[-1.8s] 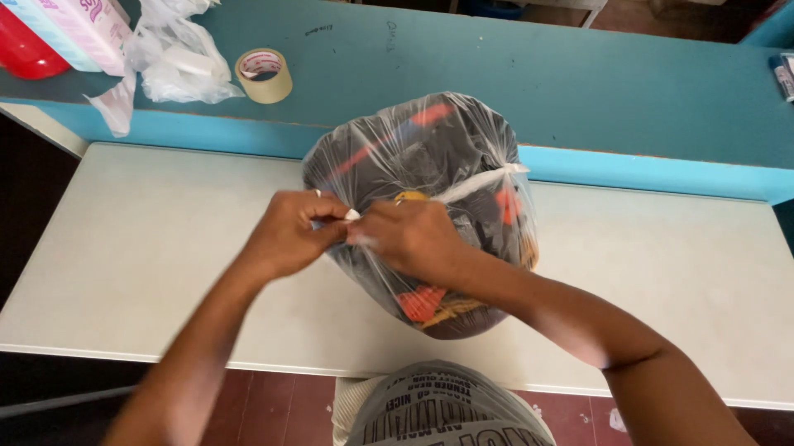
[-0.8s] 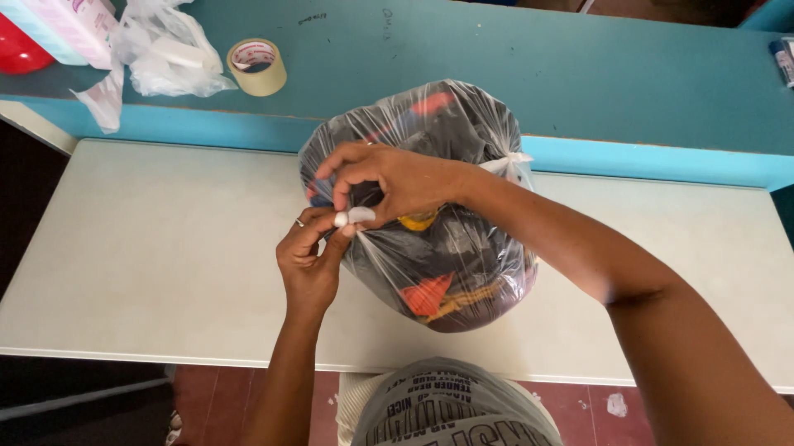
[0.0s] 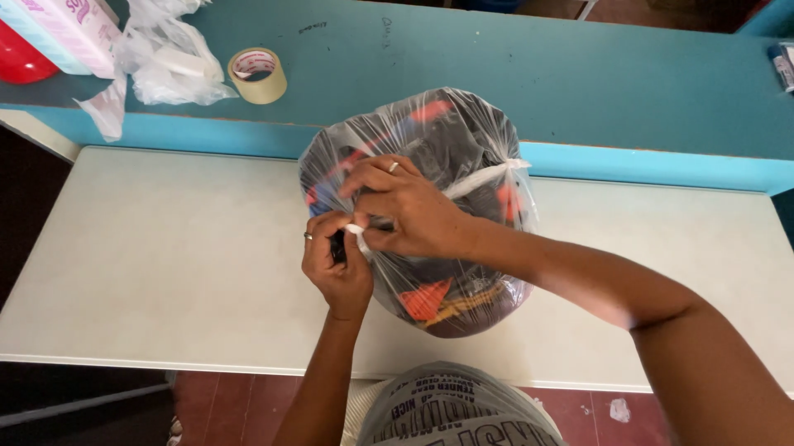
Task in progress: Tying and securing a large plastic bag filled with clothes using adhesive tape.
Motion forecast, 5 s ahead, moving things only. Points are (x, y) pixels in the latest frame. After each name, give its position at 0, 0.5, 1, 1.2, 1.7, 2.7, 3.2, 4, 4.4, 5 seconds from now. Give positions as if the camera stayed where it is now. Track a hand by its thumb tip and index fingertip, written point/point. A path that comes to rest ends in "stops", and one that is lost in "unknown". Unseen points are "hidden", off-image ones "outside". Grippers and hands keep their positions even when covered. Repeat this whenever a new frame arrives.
left hand: (350, 228)/(348, 220) (344, 233)/(343, 226) (347, 237)/(342, 230) (348, 238)/(345, 232) (357, 231)/(334, 233) (354, 242)/(368, 227) (359, 234)/(365, 219) (368, 240)/(367, 232) (368, 241)/(360, 229) (353, 252)/(363, 236)
right hand: (370, 240)/(371, 231) (361, 238)/(363, 228) (352, 231)/(353, 217) (355, 229)/(359, 219) (331, 229)/(337, 218) (332, 280)/(327, 259) (340, 259)/(327, 238) (358, 251)/(364, 264) (390, 208)/(399, 207) (324, 216)/(317, 219)

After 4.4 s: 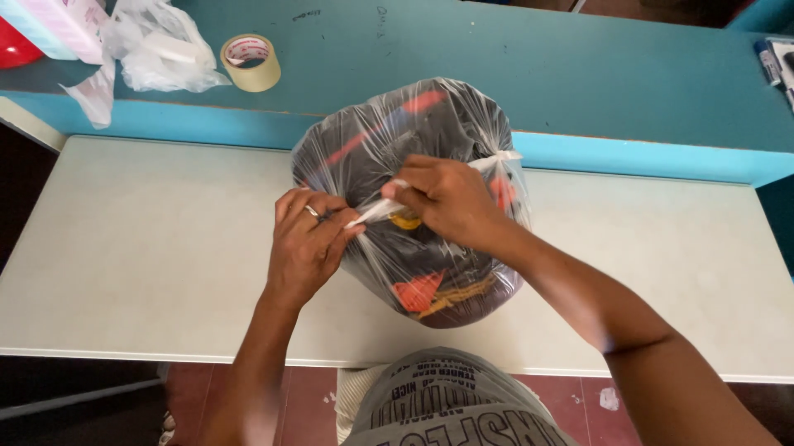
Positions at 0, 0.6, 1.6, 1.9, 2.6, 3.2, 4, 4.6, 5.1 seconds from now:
left hand: (362, 228)/(354, 215) (347, 238)/(357, 222) (345, 214)/(355, 212) (350, 217)/(355, 218) (351, 226)/(348, 220) (349, 222)/(348, 223) (344, 230)/(343, 226) (336, 229)/(340, 227) (333, 227)/(333, 225)
right hand: (384, 194)/(393, 193) (317, 203)/(310, 207) (361, 251)/(340, 230) (353, 242)/(349, 229) (368, 216)/(351, 205) (356, 230)/(366, 213) (356, 226)/(352, 218) (350, 232)/(357, 215) (347, 229)/(340, 217)

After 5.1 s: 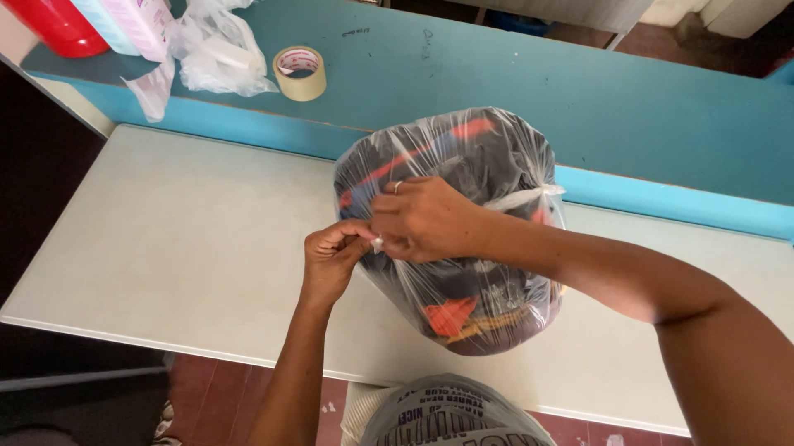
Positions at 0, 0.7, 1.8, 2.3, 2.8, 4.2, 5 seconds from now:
clear plastic bag filled with clothes: (452, 228) (451, 219) (466, 217) (450, 220) (459, 223) (438, 231) (438, 231)
left hand: (371, 237)/(372, 235) (374, 237)/(373, 234) (406, 239)/(402, 203) (395, 255)/(386, 227) (402, 243)/(395, 228) (369, 225)/(354, 182) (347, 261)/(318, 221)
right hand: (388, 240)/(385, 228) (384, 230)/(388, 224) (405, 283)/(398, 270) (450, 255)/(447, 235) (406, 241)/(406, 237) (616, 247)/(602, 240) (559, 220)/(546, 215)

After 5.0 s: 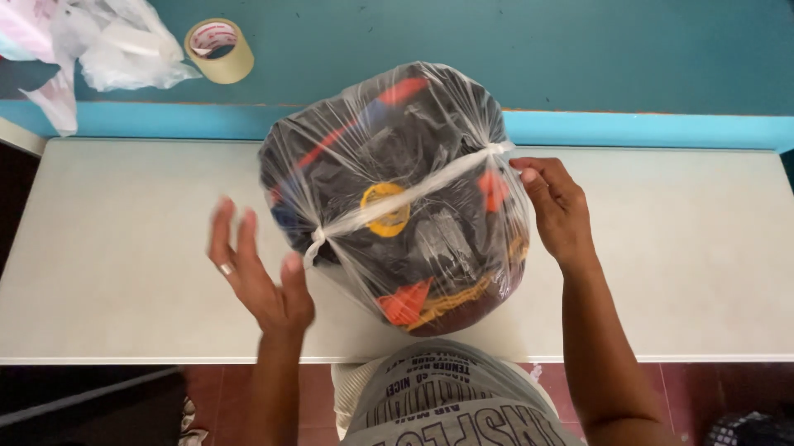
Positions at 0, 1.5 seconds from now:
clear plastic bag filled with clothes: (399, 198) (456, 215)
left hand: (292, 253)/(254, 213) (434, 321)/(401, 239)
right hand: (528, 172)/(516, 167) (418, 215)/(420, 194)

